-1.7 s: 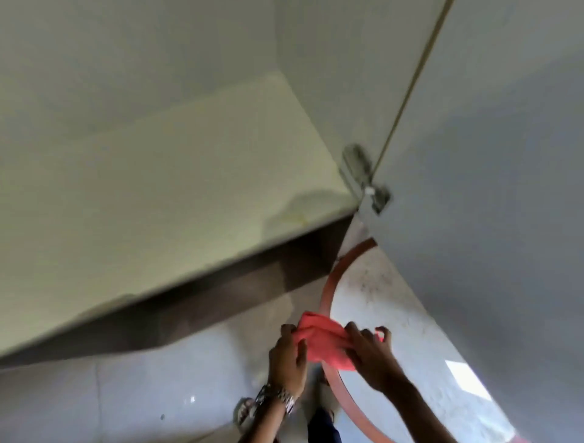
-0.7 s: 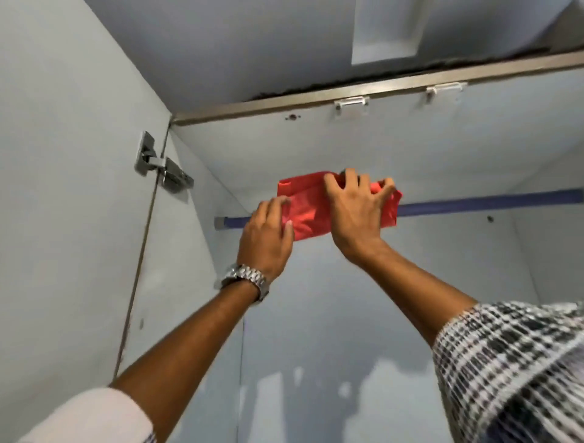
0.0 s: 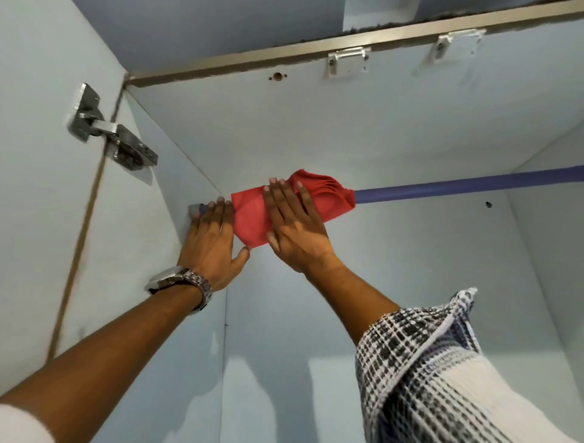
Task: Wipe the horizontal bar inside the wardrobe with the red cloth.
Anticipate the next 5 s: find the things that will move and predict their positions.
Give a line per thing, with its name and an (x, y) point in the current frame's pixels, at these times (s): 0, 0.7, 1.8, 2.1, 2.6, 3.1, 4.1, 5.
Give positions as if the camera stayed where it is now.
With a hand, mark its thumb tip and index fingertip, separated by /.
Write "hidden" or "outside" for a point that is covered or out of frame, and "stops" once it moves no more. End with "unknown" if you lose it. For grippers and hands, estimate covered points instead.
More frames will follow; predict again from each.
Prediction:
red cloth: (290, 206) (566, 176) (275, 201) (308, 203) (538, 184) (371, 201) (470, 191) (319, 206)
left hand: (249, 245)/(225, 200) (485, 240)/(466, 184) (228, 255)/(204, 207) (271, 252)/(247, 206) (431, 228)/(412, 179) (294, 240)/(276, 194) (420, 236)/(405, 187) (283, 258)/(251, 198)
right hand: (274, 224)/(274, 188) (533, 197)/(553, 157) (230, 217)/(248, 195) (286, 214)/(309, 183) (531, 194)/(555, 162) (351, 206)/(367, 185) (452, 198)/(467, 172) (295, 234)/(314, 184)

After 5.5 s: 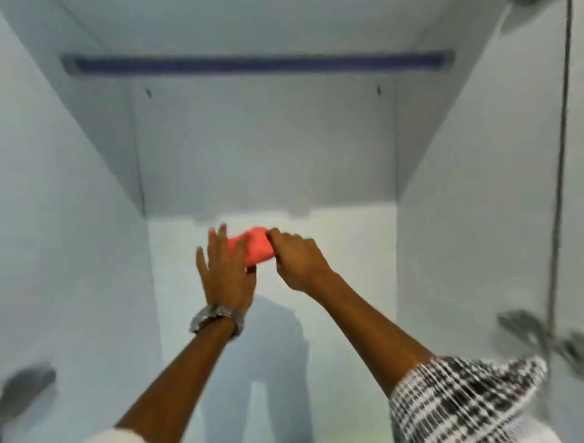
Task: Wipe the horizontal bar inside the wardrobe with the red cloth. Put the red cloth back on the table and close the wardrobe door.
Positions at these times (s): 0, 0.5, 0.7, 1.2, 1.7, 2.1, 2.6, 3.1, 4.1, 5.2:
red cloth: (254, 247) outside outside outside stops
wooden wardrobe door with black handle: (575, 228) (575, 228) (575, 228) (575, 228) outside (547, 434) (449, 342) (462, 373) outside outside
wooden wardrobe door with black handle: outside outside outside outside outside outside outside outside outside (155, 370)
left hand: (249, 268)/(244, 237) outside outside outside unknown
right hand: (284, 255)/(271, 230) outside outside outside unknown

